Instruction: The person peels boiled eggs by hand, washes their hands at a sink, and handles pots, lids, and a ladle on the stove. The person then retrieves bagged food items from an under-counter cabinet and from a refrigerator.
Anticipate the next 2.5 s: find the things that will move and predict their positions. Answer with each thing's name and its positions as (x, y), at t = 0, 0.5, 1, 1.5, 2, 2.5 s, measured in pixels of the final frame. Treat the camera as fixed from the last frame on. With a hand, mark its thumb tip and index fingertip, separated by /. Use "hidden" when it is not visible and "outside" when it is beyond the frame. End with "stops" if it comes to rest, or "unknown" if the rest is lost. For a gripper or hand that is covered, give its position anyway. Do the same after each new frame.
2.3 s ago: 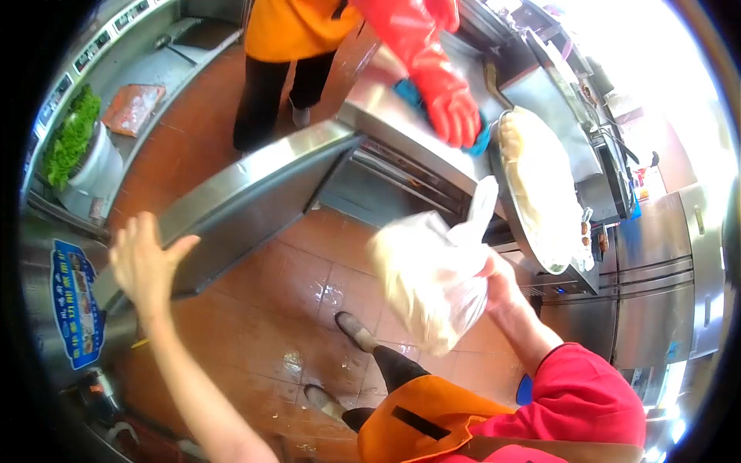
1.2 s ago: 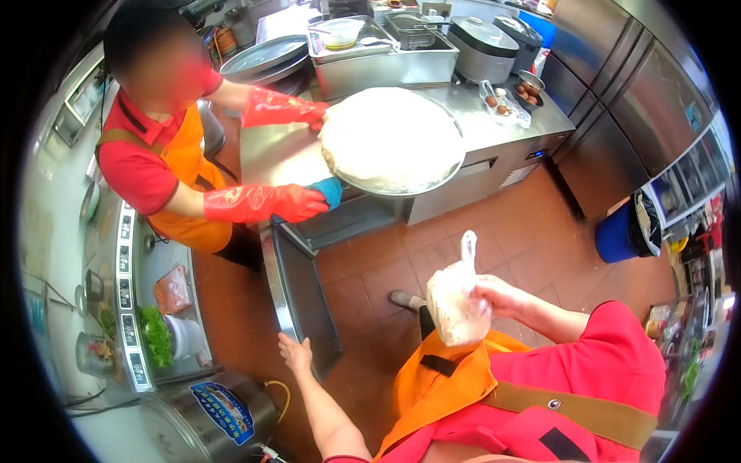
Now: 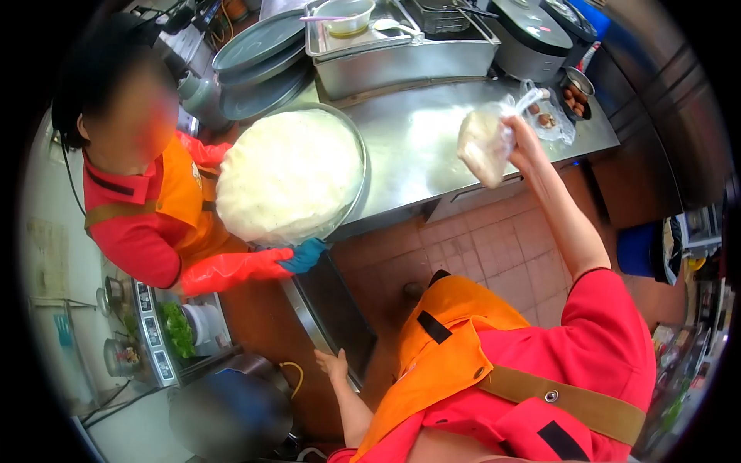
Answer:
plastic bag of pale food: (486, 144) (404, 97) (397, 106) stops
short stainless steel cabinet door: (330, 315) (325, 319) (316, 320) (318, 318) (340, 341) (348, 350)
left hand: (343, 352)/(313, 350) (339, 353)/(311, 350) (338, 353)/(310, 350) (353, 346)/(328, 348) (339, 351)/(322, 356) (337, 356)/(321, 360)
right hand: (504, 119)/(500, 120) (401, 77)/(402, 76) (469, 248)/(466, 247) (470, 283)/(464, 284) (426, 299)/(423, 299) (434, 279)/(431, 282)

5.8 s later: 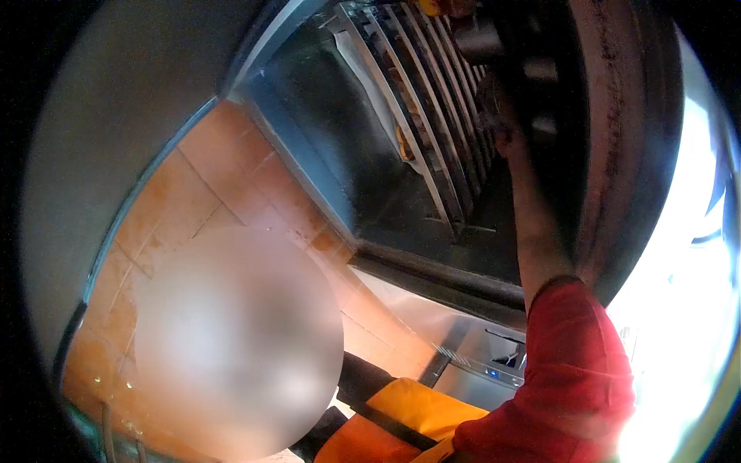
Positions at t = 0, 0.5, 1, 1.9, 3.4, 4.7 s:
small plastic-wrapped bowl of pink meat: hidden hidden hidden outside (623, 265) (623, 265)

